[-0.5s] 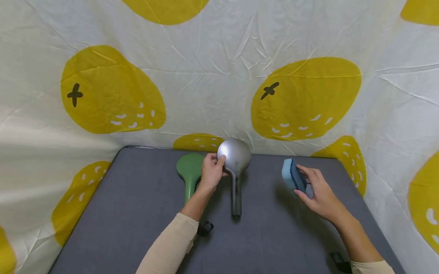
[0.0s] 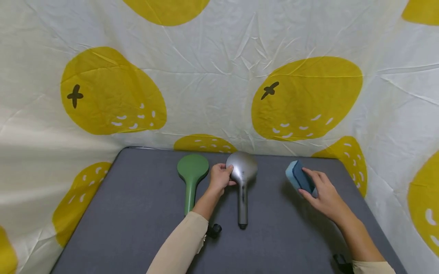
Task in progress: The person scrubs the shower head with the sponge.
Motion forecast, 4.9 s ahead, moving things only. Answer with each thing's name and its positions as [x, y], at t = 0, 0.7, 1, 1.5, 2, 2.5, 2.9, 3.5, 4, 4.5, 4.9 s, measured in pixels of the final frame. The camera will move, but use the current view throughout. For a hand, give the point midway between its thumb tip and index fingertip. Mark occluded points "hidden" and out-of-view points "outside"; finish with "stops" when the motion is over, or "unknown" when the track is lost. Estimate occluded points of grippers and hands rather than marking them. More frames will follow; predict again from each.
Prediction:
blue sponge: [300, 178] [294, 183] [294, 183] [294, 184] [293, 185] [290, 182] [280, 180] [257, 177] [243, 177] [240, 179] [244, 176]
left hand: [235, 167] [238, 171] [239, 172] [239, 174] [240, 173] [228, 164] [214, 164] [190, 178] [194, 190] [193, 188] [194, 184]
right hand: [307, 181] [303, 186] [302, 187] [301, 187] [301, 188] [297, 186] [288, 184] [263, 180] [249, 180] [245, 182] unknown

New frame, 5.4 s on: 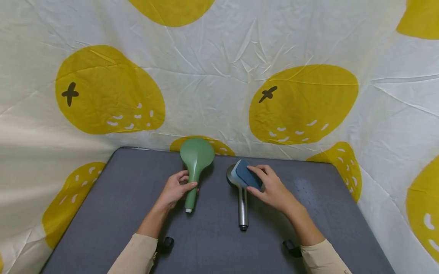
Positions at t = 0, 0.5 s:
green shower head: [195, 167] [211, 157]
blue sponge: [246, 176] [243, 166]
left hand: [199, 178] [215, 175]

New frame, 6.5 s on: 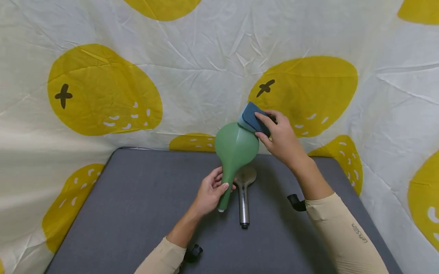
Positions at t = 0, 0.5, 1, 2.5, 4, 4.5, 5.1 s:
blue sponge: [254, 120] [243, 149] [239, 156] [252, 119] [251, 138] [234, 168] [249, 149]
left hand: [234, 175] [230, 171] [233, 175] [238, 182] [238, 180] [236, 180] [238, 185]
right hand: [261, 125] [248, 156] [245, 164] [258, 124] [258, 147] [242, 175] [255, 156]

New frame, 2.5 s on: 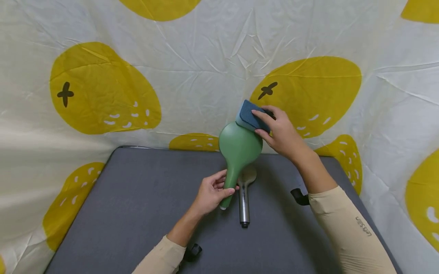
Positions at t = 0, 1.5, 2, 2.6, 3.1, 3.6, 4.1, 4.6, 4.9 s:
green shower head: [237, 157] [233, 156] [232, 149] [231, 161] [236, 162] [226, 160] [228, 158] [232, 161] [229, 156]
blue sponge: [252, 117] [252, 137] [234, 166] [249, 147] [259, 126] [240, 162] [249, 153] [262, 135] [263, 143]
left hand: [238, 181] [238, 178] [236, 178] [238, 184] [237, 187] [235, 184] [232, 183] [227, 183] [224, 178]
right hand: [258, 123] [259, 145] [242, 174] [255, 154] [266, 132] [251, 170] [258, 161] [271, 139] [271, 146]

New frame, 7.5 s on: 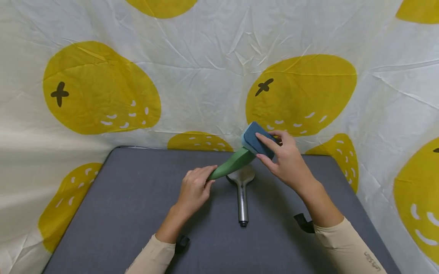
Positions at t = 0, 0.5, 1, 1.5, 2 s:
green shower head: [237, 161] [229, 167] [239, 150] [239, 159] [234, 157]
blue sponge: [258, 141] [240, 153] [228, 160] [254, 141] [246, 151]
right hand: [262, 147] [241, 161] [231, 167] [257, 145] [251, 158]

